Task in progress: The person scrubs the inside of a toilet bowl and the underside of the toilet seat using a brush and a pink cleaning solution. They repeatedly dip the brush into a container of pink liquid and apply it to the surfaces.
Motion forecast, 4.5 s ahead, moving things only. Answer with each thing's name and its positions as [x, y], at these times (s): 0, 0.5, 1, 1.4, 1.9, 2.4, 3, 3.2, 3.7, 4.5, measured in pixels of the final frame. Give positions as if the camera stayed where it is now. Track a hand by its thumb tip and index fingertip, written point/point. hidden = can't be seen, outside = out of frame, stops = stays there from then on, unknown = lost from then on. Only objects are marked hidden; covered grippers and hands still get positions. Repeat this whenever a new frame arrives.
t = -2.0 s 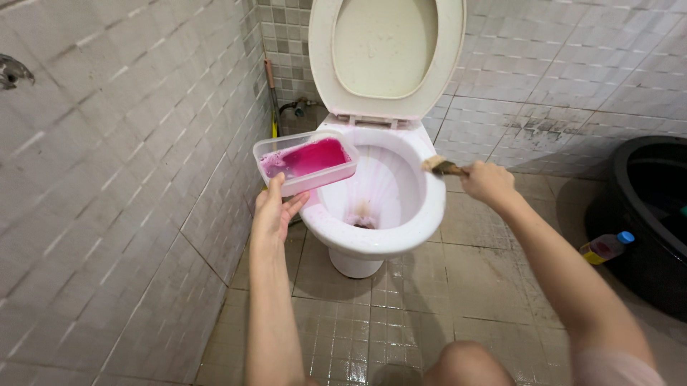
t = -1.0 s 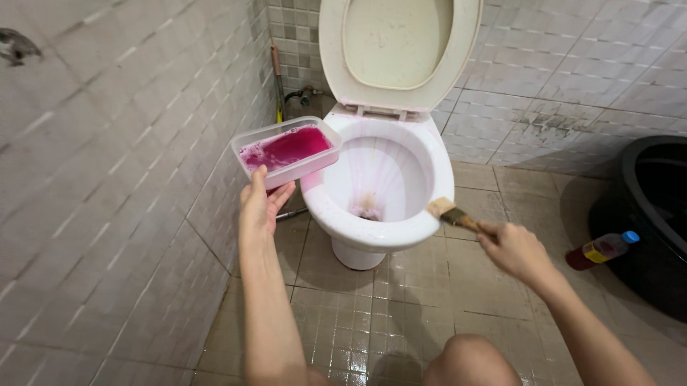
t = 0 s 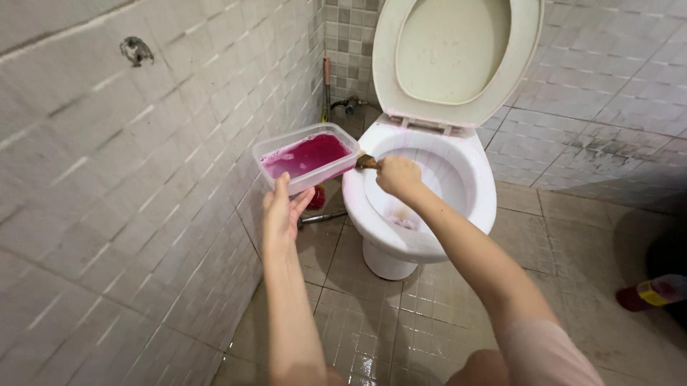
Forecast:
clear rectangular plastic container: [307, 157] [300, 177] [295, 185] stops
wooden-handled paintbrush: [370, 163] [380, 147] [378, 149] [378, 141] [391, 122] [393, 125] [381, 128] [409, 135] [421, 139] [426, 135]
left hand: [285, 174]/[294, 179] [280, 202]/[286, 203] [275, 211]/[282, 213] stops
right hand: [381, 172]/[379, 172] [392, 155]/[391, 152] [393, 158]/[391, 154] [394, 150]/[393, 148] [392, 136]/[394, 135] [402, 136]/[404, 136] [388, 138]/[391, 139] [422, 149]/[422, 148] [426, 149]/[427, 152] [434, 148]/[436, 148]

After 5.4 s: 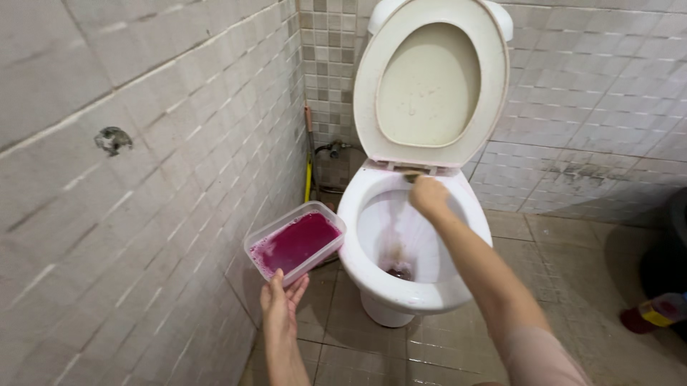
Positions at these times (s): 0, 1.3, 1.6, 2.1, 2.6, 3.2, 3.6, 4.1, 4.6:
clear rectangular plastic container: [295, 242] [305, 239] [310, 237] [318, 238] [306, 239] [295, 238] [296, 237] [296, 241] [305, 241]
wooden-handled paintbrush: [413, 178] [404, 177] [424, 177] [390, 183] [365, 209] [382, 254] [411, 272] [360, 259] [461, 277]
left hand: [276, 271]/[283, 271] [287, 267]/[292, 271] [292, 265]/[298, 268] [298, 263]/[304, 263] [288, 265]/[294, 267] [279, 268]/[285, 267] [279, 269]/[285, 269] [278, 271]/[285, 268] [286, 271]/[293, 271]
right hand: [418, 188]/[420, 188] [411, 193]/[412, 192] [429, 191]/[429, 191] [400, 194]/[402, 195] [382, 219]/[381, 215] [407, 263]/[401, 253] [437, 285]/[430, 272] [379, 271]/[375, 259] [492, 286]/[484, 279]

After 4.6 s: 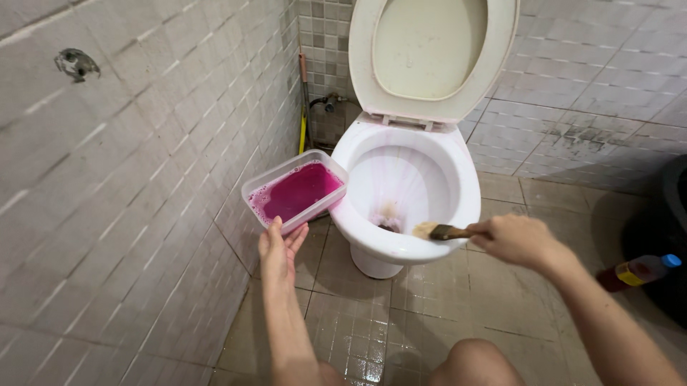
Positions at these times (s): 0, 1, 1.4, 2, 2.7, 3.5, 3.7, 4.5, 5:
clear rectangular plastic container: [295, 191] [309, 189] [310, 189] [315, 190] [326, 190] [299, 186] stops
wooden-handled paintbrush: [445, 232] [466, 173] [459, 157] [488, 197] [359, 170] [393, 175] [375, 166] [377, 166] [411, 162]
left hand: [276, 218]/[283, 220] [288, 215]/[295, 215] [291, 214]/[297, 215] [295, 214]/[300, 216] [306, 210]/[312, 212] [280, 213]/[286, 214] stops
right hand: [474, 240]/[468, 234] [484, 179]/[482, 178] [474, 170]/[476, 168] [505, 203]/[512, 206] [384, 180]/[381, 172] [410, 174]/[404, 171] [391, 169]/[386, 166] [394, 169]/[386, 167] [416, 168]/[418, 166]

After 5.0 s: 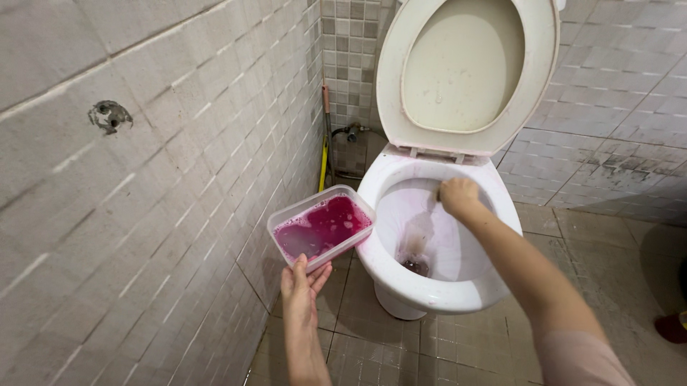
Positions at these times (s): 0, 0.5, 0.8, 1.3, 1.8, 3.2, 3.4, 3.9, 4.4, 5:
wooden-handled paintbrush: [440, 194] [385, 208] [404, 249] [407, 196] [408, 256] [445, 237] [420, 225] [416, 228] [423, 228] [421, 239]
right hand: [446, 202]/[448, 198] [403, 217]/[398, 212] [420, 249]/[413, 244] [421, 200]/[418, 198] [418, 252]/[410, 249] [452, 226]/[448, 223] [434, 220]/[431, 218] [431, 222]/[430, 222] [436, 221]/[432, 220] [426, 231]/[429, 234]

